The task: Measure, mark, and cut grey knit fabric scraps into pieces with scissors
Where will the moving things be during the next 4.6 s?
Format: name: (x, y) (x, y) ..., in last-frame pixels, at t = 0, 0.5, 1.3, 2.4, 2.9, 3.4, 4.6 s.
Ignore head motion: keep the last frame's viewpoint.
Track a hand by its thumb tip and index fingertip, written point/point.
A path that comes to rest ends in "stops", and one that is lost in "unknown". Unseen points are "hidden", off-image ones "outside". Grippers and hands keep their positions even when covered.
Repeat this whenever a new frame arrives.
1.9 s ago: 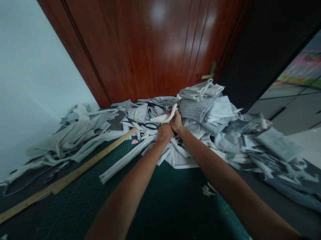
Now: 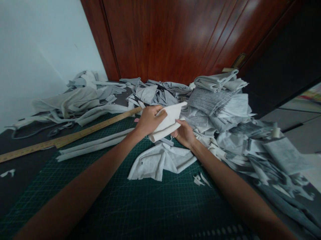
cream white fabric piece: (167, 121) (163, 127) (164, 129) (165, 122) (167, 132) (165, 123) (176, 103)
left hand: (165, 113)/(163, 118) (166, 120)/(165, 125) (158, 117)/(166, 120) (159, 112)/(158, 112) (161, 111)/(158, 115) (147, 102)/(149, 108) (151, 89)/(150, 94)
right hand: (175, 121)/(174, 122) (167, 125)/(168, 125) (169, 127)/(170, 124) (174, 121)/(174, 118) (174, 119)/(169, 122) (180, 120)/(181, 114) (208, 100)/(200, 105)

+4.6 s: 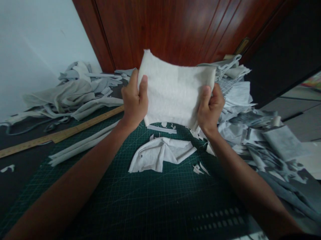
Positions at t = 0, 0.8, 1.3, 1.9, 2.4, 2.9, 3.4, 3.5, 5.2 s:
cream white fabric piece: (174, 92) (166, 116) (166, 115) (165, 117) (166, 119) (165, 120) (162, 118) (162, 120) (157, 120)
irregular light grey fabric scrap: (161, 153) (161, 153) (161, 153) (161, 153) (161, 153) (161, 153) (153, 157) (152, 166) (204, 57)
left hand: (146, 76)/(146, 83) (151, 99)/(152, 105) (151, 100)/(148, 105) (143, 97)/(143, 107) (149, 100)/(148, 103) (150, 103)/(151, 107) (150, 106)/(151, 107) (150, 106)/(150, 107) (153, 108)/(154, 110)
right hand: (208, 87)/(200, 94) (184, 104)/(183, 107) (181, 106)/(184, 108) (183, 106)/(185, 105) (189, 103)/(184, 107) (182, 106)/(179, 110) (157, 156)/(149, 141) (157, 167)/(148, 149) (220, 117)/(207, 110)

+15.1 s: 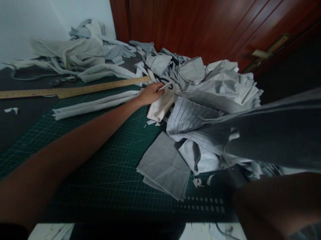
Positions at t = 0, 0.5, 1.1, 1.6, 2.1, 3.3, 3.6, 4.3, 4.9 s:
cream white fabric piece: (161, 105) (158, 107) (162, 101) (162, 98) stops
black tailor scissors: (165, 83) (165, 83) (165, 83) (165, 83) (165, 83) hidden hidden (188, 106) (184, 117)
large folded grey fabric: hidden (192, 143) (182, 142) (177, 150) stops
left hand: (162, 91)/(163, 93) (163, 91)/(164, 94) (162, 92)/(165, 90) (157, 85)/(163, 82) (146, 85)/(148, 78) (131, 78)/(129, 67) (131, 78)/(130, 68) (147, 119)/(150, 123) (155, 122)/(149, 129)

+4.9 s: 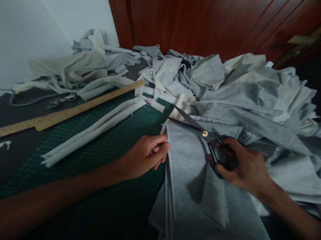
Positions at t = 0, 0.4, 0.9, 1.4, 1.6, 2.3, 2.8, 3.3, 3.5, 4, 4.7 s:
black tailor scissors: (206, 135) (212, 148) (216, 153) (216, 151) (216, 152) (215, 153) (216, 155) (218, 160) (217, 160) (216, 153) (218, 161)
large folded grey fabric: (203, 183) (197, 168) (196, 167) (195, 168) (195, 168) (195, 170) (195, 171) (196, 173) stops
left hand: (170, 147)/(163, 157) (167, 143)/(160, 157) (167, 141)/(158, 154) (167, 144)/(158, 156) (167, 143)/(159, 156) (168, 144)/(158, 160) (169, 146)/(157, 162) (169, 151)/(155, 165) (169, 155)/(154, 163) (169, 151)/(155, 163) (170, 158)/(156, 164)
right hand: (214, 159)/(217, 146) (224, 168)/(224, 160) (228, 167)/(229, 159) (228, 166)/(228, 159) (228, 166)/(229, 159) (227, 167)/(228, 160) (227, 167)/(228, 164) (230, 167)/(227, 166) (232, 166)/(226, 165) (231, 164)/(227, 161) (232, 168)/(229, 166)

